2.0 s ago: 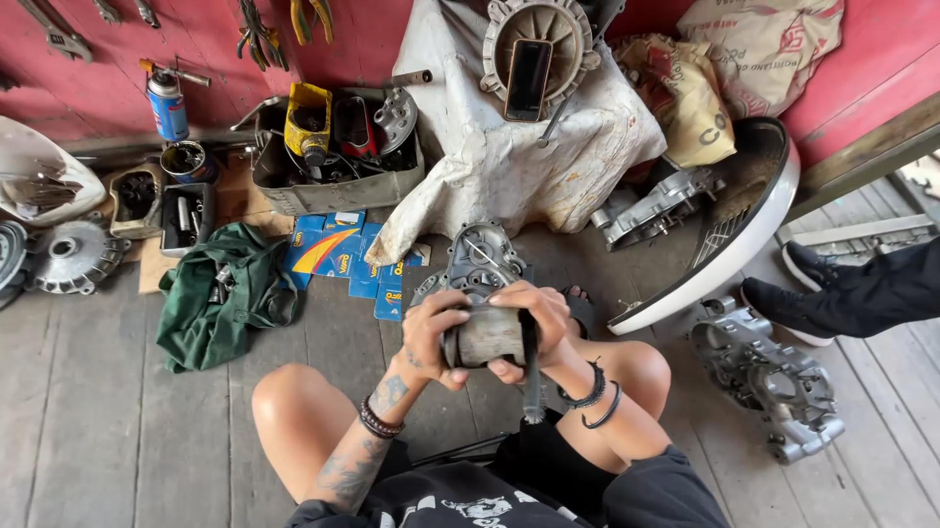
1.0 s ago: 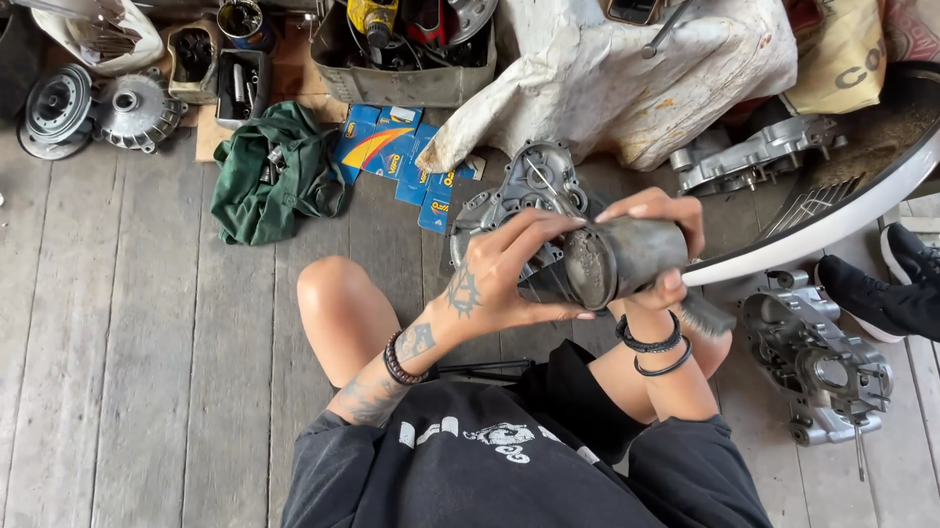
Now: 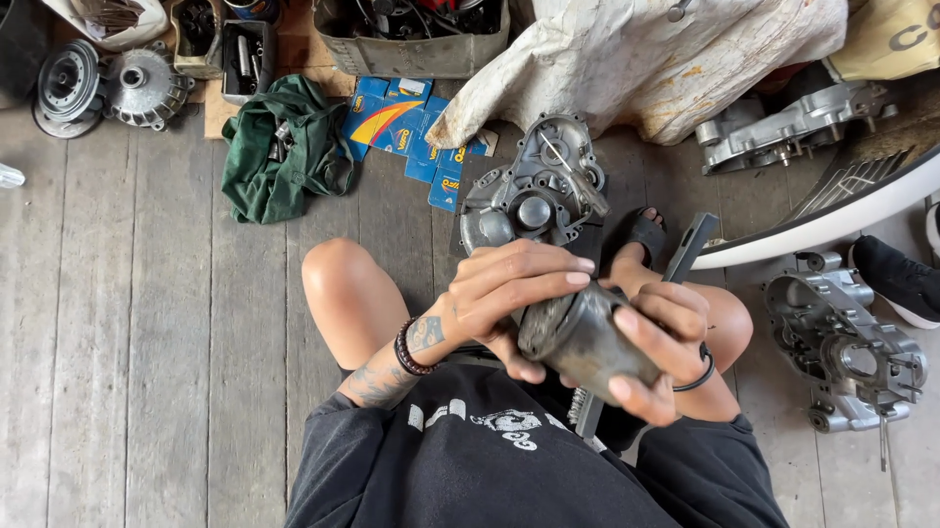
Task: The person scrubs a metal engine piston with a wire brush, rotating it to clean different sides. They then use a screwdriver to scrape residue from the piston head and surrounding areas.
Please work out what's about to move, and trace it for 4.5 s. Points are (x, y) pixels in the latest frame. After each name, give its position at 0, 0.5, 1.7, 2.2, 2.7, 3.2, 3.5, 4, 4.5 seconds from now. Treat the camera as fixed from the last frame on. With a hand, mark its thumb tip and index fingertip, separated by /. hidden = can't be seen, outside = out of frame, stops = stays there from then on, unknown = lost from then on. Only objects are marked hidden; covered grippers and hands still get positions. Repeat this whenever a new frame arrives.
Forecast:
metal engine piston: (590, 340) (598, 304) (600, 304) (603, 275) (595, 267) (581, 250) (586, 230) (494, 172) (513, 192)
gray-handled wire brush: (646, 323) (654, 359) (639, 310) (664, 333) (643, 329) (627, 304) (684, 234) (620, 211) (616, 181)
left hand: (533, 392)/(587, 280) (572, 360)/(571, 287) (570, 353)/(575, 277) (577, 350)/(591, 235) (549, 335)/(587, 231) (538, 300)/(568, 204) (581, 297)/(584, 182) (449, 155)/(511, 122) (519, 190)/(523, 136)
right hand: (603, 372)/(610, 389) (588, 355)/(608, 255) (627, 342)/(621, 293) (607, 318)/(611, 223) (590, 308)/(594, 213) (580, 279)/(574, 206) (634, 219)/(576, 184) (600, 261)/(583, 168) (584, 194)/(607, 183)

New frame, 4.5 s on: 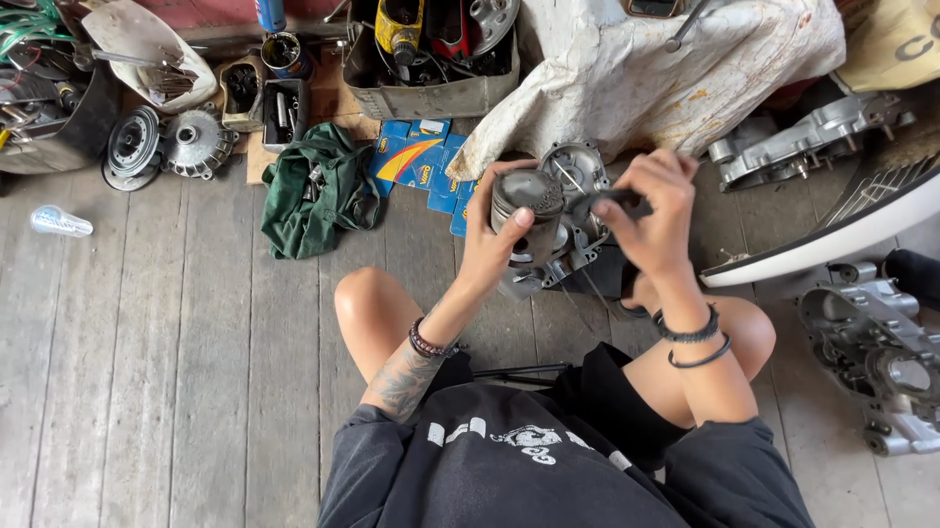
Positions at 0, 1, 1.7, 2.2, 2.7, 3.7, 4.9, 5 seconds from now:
metal engine piston: (527, 213) (530, 190) (554, 231) (521, 158) (502, 164) (491, 153) (488, 172) (490, 176)
gray-handled wire brush: (624, 198) (622, 193) (625, 208) (580, 165) (563, 159) (552, 159) (583, 154) (564, 180)
left hand: (531, 209)/(534, 162) (537, 194)/(533, 136) (540, 213)/(544, 139) (528, 147)/(529, 117) (497, 152)/(490, 110) (491, 148)/(487, 101) (503, 141)/(511, 132) (498, 131)/(489, 128)
right hand: (594, 210)/(617, 201) (579, 221)/(609, 197) (629, 219)/(621, 187) (571, 176)/(576, 169) (552, 171)/(561, 181) (539, 169)/(552, 175) (533, 181)/(545, 174) (507, 214)/(521, 204)

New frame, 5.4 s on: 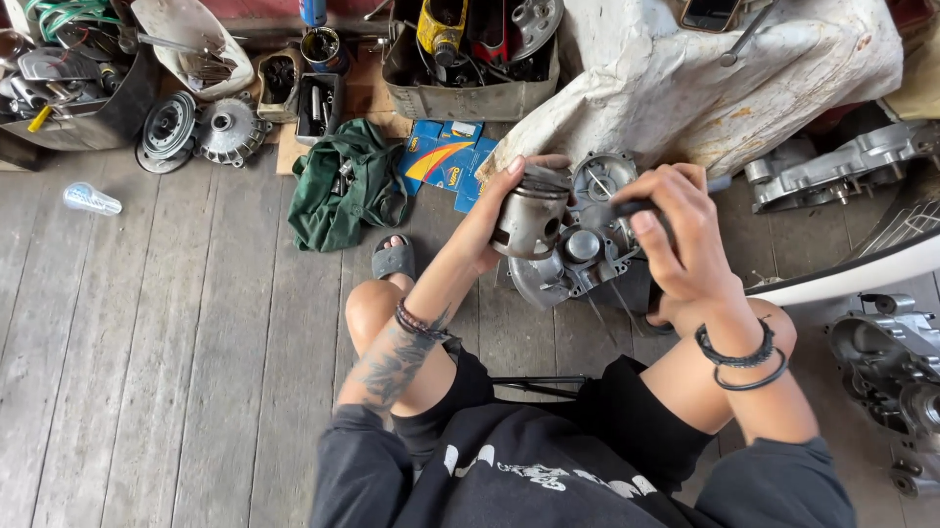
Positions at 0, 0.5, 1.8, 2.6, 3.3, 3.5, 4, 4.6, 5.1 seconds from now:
metal engine piston: (532, 213) (541, 202) (552, 215) (545, 211) stops
gray-handled wire brush: (654, 202) (640, 144) (642, 175) (654, 168) (656, 158) (652, 160) (650, 162) (642, 181) (654, 169)
left hand: (523, 159)/(565, 157) (571, 136)/(545, 164) (572, 167)/(580, 179) (569, 164)/(574, 169) (569, 161)/(580, 168) (575, 164)/(578, 168) (573, 160)/(578, 165) (569, 157)/(580, 162) (559, 155)/(573, 158)
right hand: (635, 213)/(613, 204) (560, 198)/(597, 170) (563, 237)/(607, 203) (568, 227)/(615, 200) (579, 212)/(625, 187) (575, 218)/(619, 188) (576, 217)/(622, 188) (567, 226)/(611, 200) (577, 209)/(621, 194)

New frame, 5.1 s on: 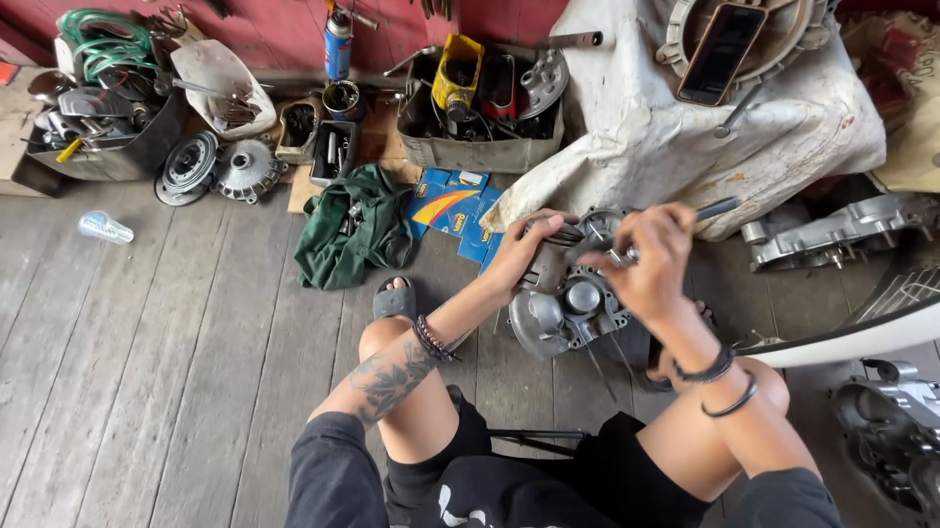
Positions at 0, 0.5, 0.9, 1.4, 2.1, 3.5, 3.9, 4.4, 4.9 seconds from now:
metal engine piston: (548, 258) (546, 235) (545, 233) (544, 232) (546, 242) (550, 242) (558, 244) stops
gray-handled wire brush: (654, 232) (638, 230) (629, 244) (629, 240) (626, 244) (653, 224) (631, 239) (637, 233) (646, 239)
left hand: (563, 213)/(576, 215) (556, 206)/(559, 187) (560, 219)/(550, 178) (555, 219)/(553, 182) (564, 229)/(563, 196) (565, 222)/(551, 195) (564, 223)/(568, 206) stops
right hand: (579, 265)/(621, 252) (577, 255)/(610, 239) (557, 278)/(597, 263) (560, 269)/(604, 257) (557, 286)/(600, 268) (587, 250)/(625, 235) (556, 281)/(601, 264) (561, 274)/(607, 255) (563, 276)/(612, 257)

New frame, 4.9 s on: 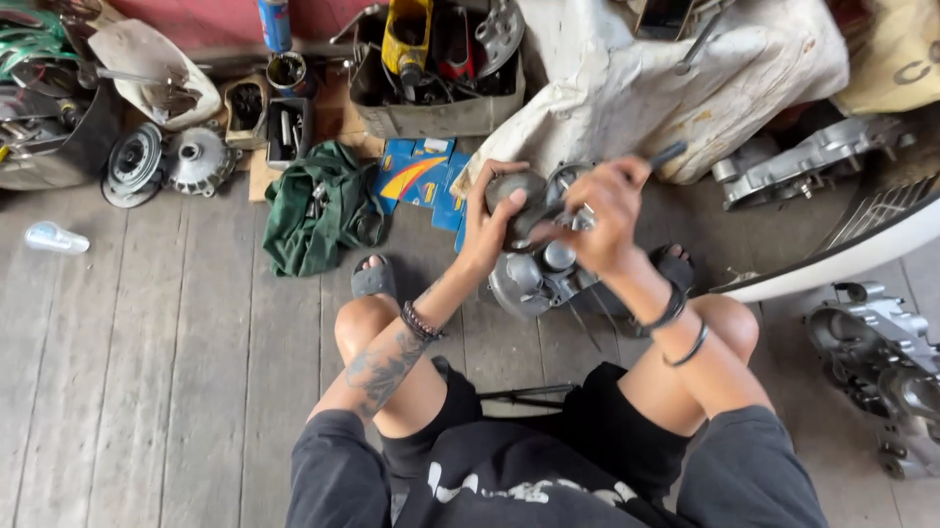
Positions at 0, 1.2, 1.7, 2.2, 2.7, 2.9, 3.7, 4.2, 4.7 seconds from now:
metal engine piston: (519, 207) (516, 198) (517, 199) (520, 211) (527, 189) (533, 187) (546, 200) (512, 203) (509, 194)
gray-handled wire brush: (605, 192) (606, 173) (606, 173) (630, 156) (580, 173) (579, 178) (594, 197) (590, 213) (582, 207)
left hand: (522, 187)/(524, 163) (523, 182)/(517, 146) (522, 181)/(520, 146) (498, 171)/(532, 152) (486, 160)/(513, 135) (492, 163)/(507, 137) (499, 184)/(536, 146) (475, 161)/(532, 156) (508, 158)/(505, 167)
right hand: (525, 240)/(574, 215) (545, 222)/(580, 181) (549, 214)/(583, 177) (618, 156)/(634, 146) (556, 215)/(569, 178) (523, 217)/(555, 172) (538, 236)/(571, 196) (578, 221)/(577, 190) (571, 219)/(568, 195)

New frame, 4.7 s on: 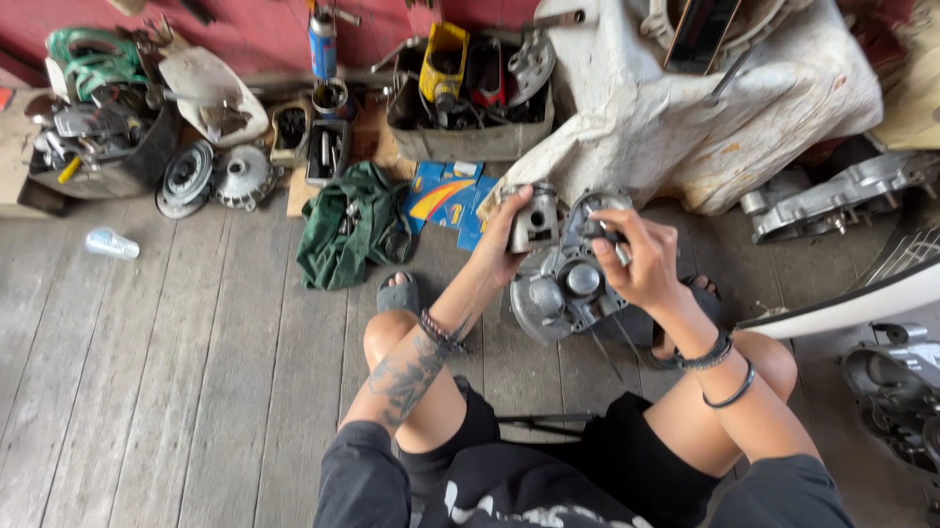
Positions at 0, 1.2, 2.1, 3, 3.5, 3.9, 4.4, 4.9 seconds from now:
metal engine piston: (535, 217) (554, 222) (562, 224) (556, 228) (562, 226) (565, 227) (556, 229) (561, 221)
gray-handled wire brush: (605, 232) (633, 213) (631, 222) (651, 208) (645, 210) stops
left hand: (535, 183)/(532, 191) (557, 219)/(559, 173) (563, 224)/(564, 175) (562, 234)/(562, 179) (551, 218)/(563, 179) (568, 232)/(571, 185) (563, 231)/(570, 177) (550, 213)/(559, 169)
right hand: (594, 243)/(592, 219) (588, 237)/(617, 208) (600, 218)/(631, 186) (600, 234)/(631, 204) (606, 233)/(630, 192) (602, 240)/(630, 219) (600, 242)/(631, 203) (591, 235)/(627, 196)

